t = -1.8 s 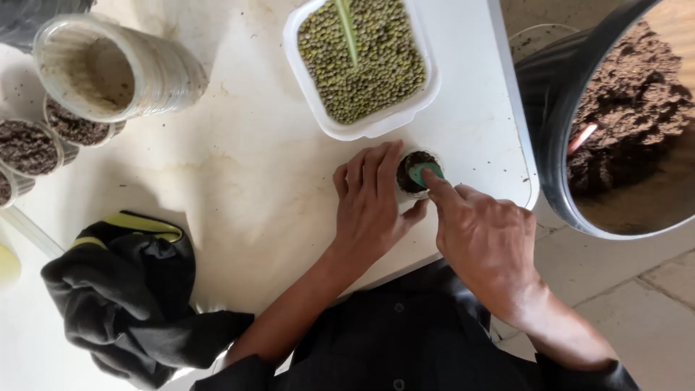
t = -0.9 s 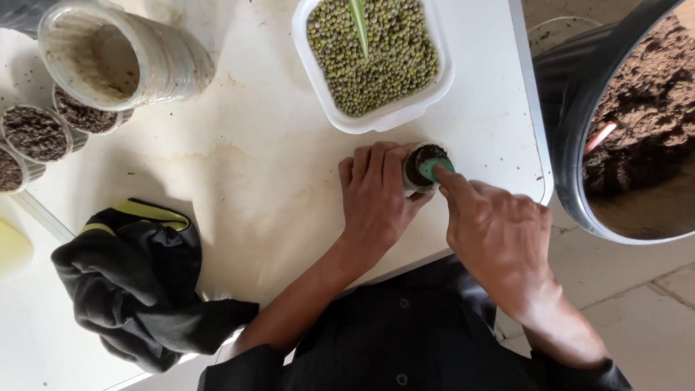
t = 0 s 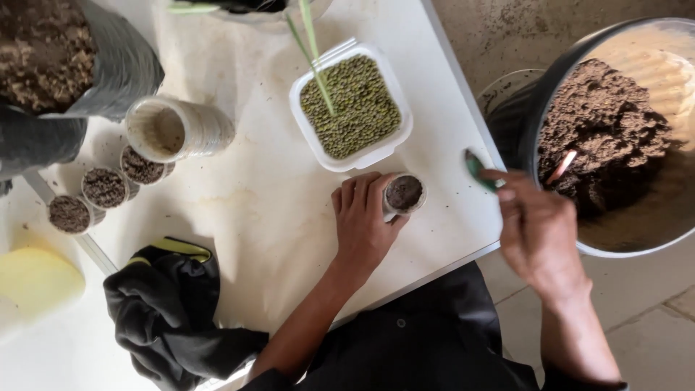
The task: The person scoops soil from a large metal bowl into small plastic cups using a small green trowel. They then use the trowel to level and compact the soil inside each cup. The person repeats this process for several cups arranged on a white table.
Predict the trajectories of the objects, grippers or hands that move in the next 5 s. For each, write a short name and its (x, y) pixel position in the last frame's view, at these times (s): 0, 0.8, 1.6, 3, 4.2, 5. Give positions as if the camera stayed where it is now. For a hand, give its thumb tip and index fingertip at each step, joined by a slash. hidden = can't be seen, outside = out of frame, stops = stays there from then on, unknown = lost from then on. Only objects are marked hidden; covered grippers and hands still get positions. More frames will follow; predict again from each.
small green plastic scoop: (482, 174) (583, 96) (554, 100) (566, 110) (395, 202) (397, 186)
small clear plastic cup of soil: (402, 195) (497, 176) (493, 177) (490, 175) (382, 213) (376, 217)
left hand: (404, 209)/(392, 178) (508, 189)/(498, 151) (501, 188)/(497, 152) (495, 187)/(497, 150) (380, 219)/(355, 192) (366, 219)/(360, 191)
right hand: (508, 193)/(488, 183) (607, 106)/(605, 104) (570, 98)/(561, 102) (571, 114)/(565, 116) (425, 194)/(397, 199) (428, 175)/(407, 181)

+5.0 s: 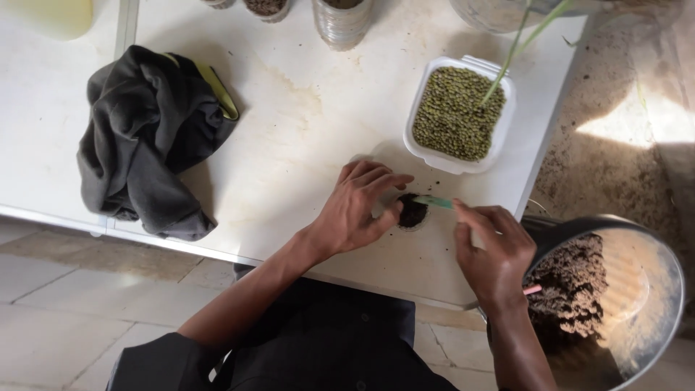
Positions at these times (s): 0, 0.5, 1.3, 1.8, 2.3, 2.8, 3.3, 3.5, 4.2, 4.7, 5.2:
small green plastic scoop: (440, 202) (462, 203) (427, 217) (414, 214) (409, 207) (411, 207) (411, 207) (402, 207) (412, 211) (397, 206) (459, 205)
small clear plastic cup of soil: (409, 211) (407, 208) (405, 216) (407, 212) (404, 211) (404, 209) (405, 210) (405, 209) (405, 208) (399, 202) (392, 192)
left hand: (403, 205)/(412, 181) (411, 216)/(414, 180) (388, 232)/(407, 189) (389, 221)/(398, 186) (386, 220)/(400, 184) (389, 224)/(402, 184) (386, 223)/(401, 185) (389, 217)/(399, 185) (386, 221)/(401, 182) (383, 215)/(408, 178) (375, 204)/(407, 169)
right hand: (469, 214)/(453, 204) (484, 212)/(481, 206) (436, 245)/(431, 221) (425, 247)/(418, 221) (420, 235)/(415, 217) (420, 235)/(412, 216) (417, 234)/(410, 218) (409, 233)/(399, 218) (416, 246)/(410, 218) (397, 235)/(395, 214) (471, 243)/(467, 225)

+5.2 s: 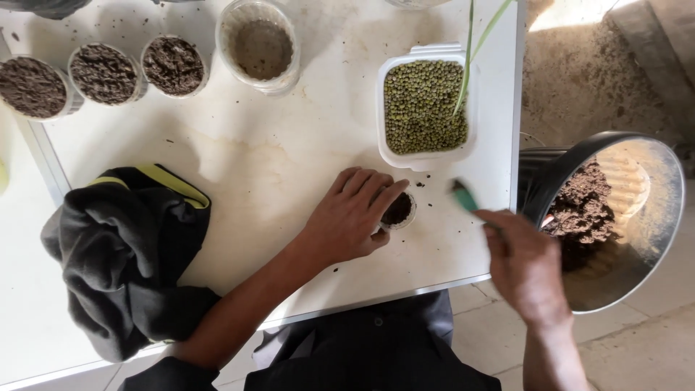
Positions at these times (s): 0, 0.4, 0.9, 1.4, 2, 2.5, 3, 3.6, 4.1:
small green plastic scoop: (467, 201) (560, 216) (560, 225) (559, 235) (559, 235) (559, 235) (559, 235) (529, 206) (538, 188)
small clear plastic cup of soil: (396, 210) (395, 205) (387, 202) (387, 200) (390, 200) (400, 209) (484, 228) (497, 228) (496, 230)
left hand: (383, 224)/(403, 184) (388, 220)/(405, 177) (386, 216)/(399, 174) (388, 213)/(397, 169) (388, 212)/(399, 168) (400, 219)/(411, 180) (477, 239)/(501, 202) (485, 241)/(518, 204) (487, 241)/(514, 203)
right hand: (489, 228)/(479, 213) (561, 231)/(558, 224) (537, 236)/(547, 225) (424, 186)/(423, 180) (442, 213)/(436, 212) (466, 223)/(460, 222) (619, 208)/(619, 195) (542, 209)/(536, 207) (549, 200)/(544, 196)

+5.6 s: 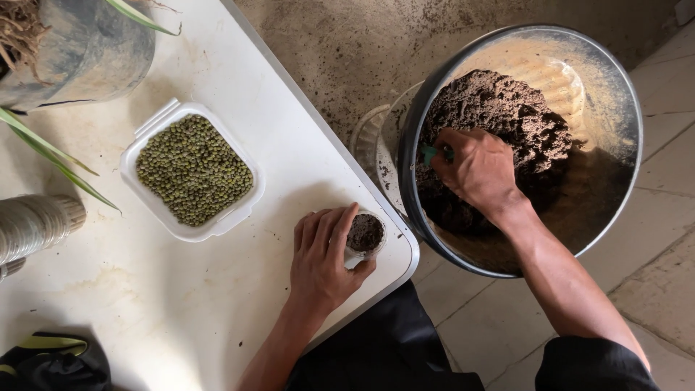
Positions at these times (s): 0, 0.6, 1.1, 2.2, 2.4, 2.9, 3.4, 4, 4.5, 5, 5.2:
small green plastic scoop: (432, 155) (434, 147) (437, 147) (453, 161) (393, 195) (352, 203) (349, 212) (339, 211) (333, 214) (339, 229) (351, 218)
small clear plastic cup of soil: (363, 237) (363, 236) (363, 237) (327, 217) (330, 216) (327, 219) (332, 214) stops
left hand: (372, 247)/(358, 203) (372, 247)/(358, 203) (371, 247)/(357, 202) (345, 233)/(299, 198) (348, 225)/(305, 195) (342, 229)/(292, 196) (342, 230)/(310, 196) (338, 233)/(308, 198) (334, 225)/(297, 199) (335, 228)/(298, 190) (339, 227)/(300, 187)
right hand: (437, 151)/(438, 159) (438, 136)/(436, 142) (448, 144)/(443, 146) (467, 164)/(459, 148) (407, 197)/(400, 183) (381, 210)/(362, 195) (381, 233)/(349, 211) (375, 226)/(339, 208) (353, 229)/(344, 220) (374, 234)/(328, 235) (384, 223)/(340, 225)

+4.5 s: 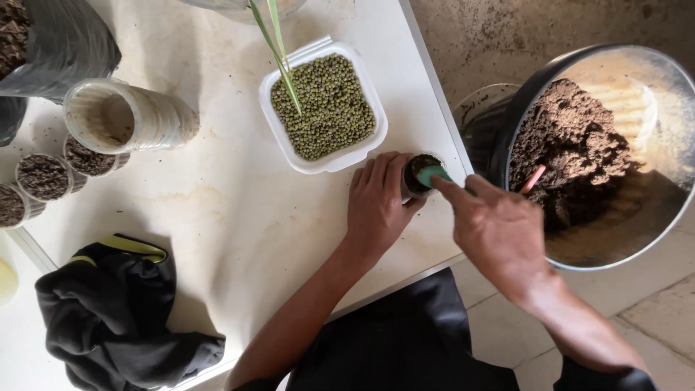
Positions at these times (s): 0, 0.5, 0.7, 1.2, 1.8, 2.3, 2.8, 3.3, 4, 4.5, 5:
small green plastic scoop: (434, 177) (443, 189) (458, 180) (440, 181) (431, 178) (414, 172) (418, 187) (422, 185) (387, 275) (382, 271) (380, 272)
small clear plastic cup of soil: (422, 176) (424, 178) (423, 176) (420, 177) (425, 179) (414, 173) (417, 183) (421, 184) (378, 251) (373, 265) (372, 262)
left hand: (424, 191)/(408, 156) (422, 194)/(410, 148) (423, 195)/(412, 145) (422, 192)/(413, 157) (427, 197)/(423, 166) (412, 192)/(411, 165) (421, 203)/(411, 172) (427, 202)/(417, 177) (384, 262)/(360, 238) (384, 276)/(361, 248) (386, 273)/(362, 248)
right hand: (460, 190)/(442, 184) (483, 196)/(438, 191) (496, 188)/(453, 183) (473, 210)/(438, 198) (450, 199)/(429, 180) (428, 192)/(414, 176) (429, 202)/(415, 183) (434, 201)/(418, 184) (394, 294)/(384, 279) (389, 286)/(383, 276) (388, 286)/(384, 274)

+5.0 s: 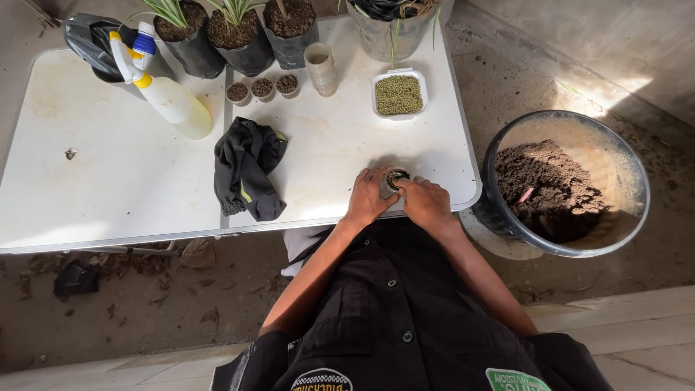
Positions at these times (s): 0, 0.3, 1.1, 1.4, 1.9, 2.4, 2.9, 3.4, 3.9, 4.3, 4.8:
right hand: (401, 186)/(400, 191) (406, 188)/(403, 195) (412, 199)/(407, 198) (416, 198)/(408, 196) (417, 206)/(409, 205) (419, 204)/(408, 200) (418, 200)/(410, 199) (417, 203)/(405, 206) (408, 202)/(404, 202) (407, 206)/(407, 204) (410, 202)/(404, 199)

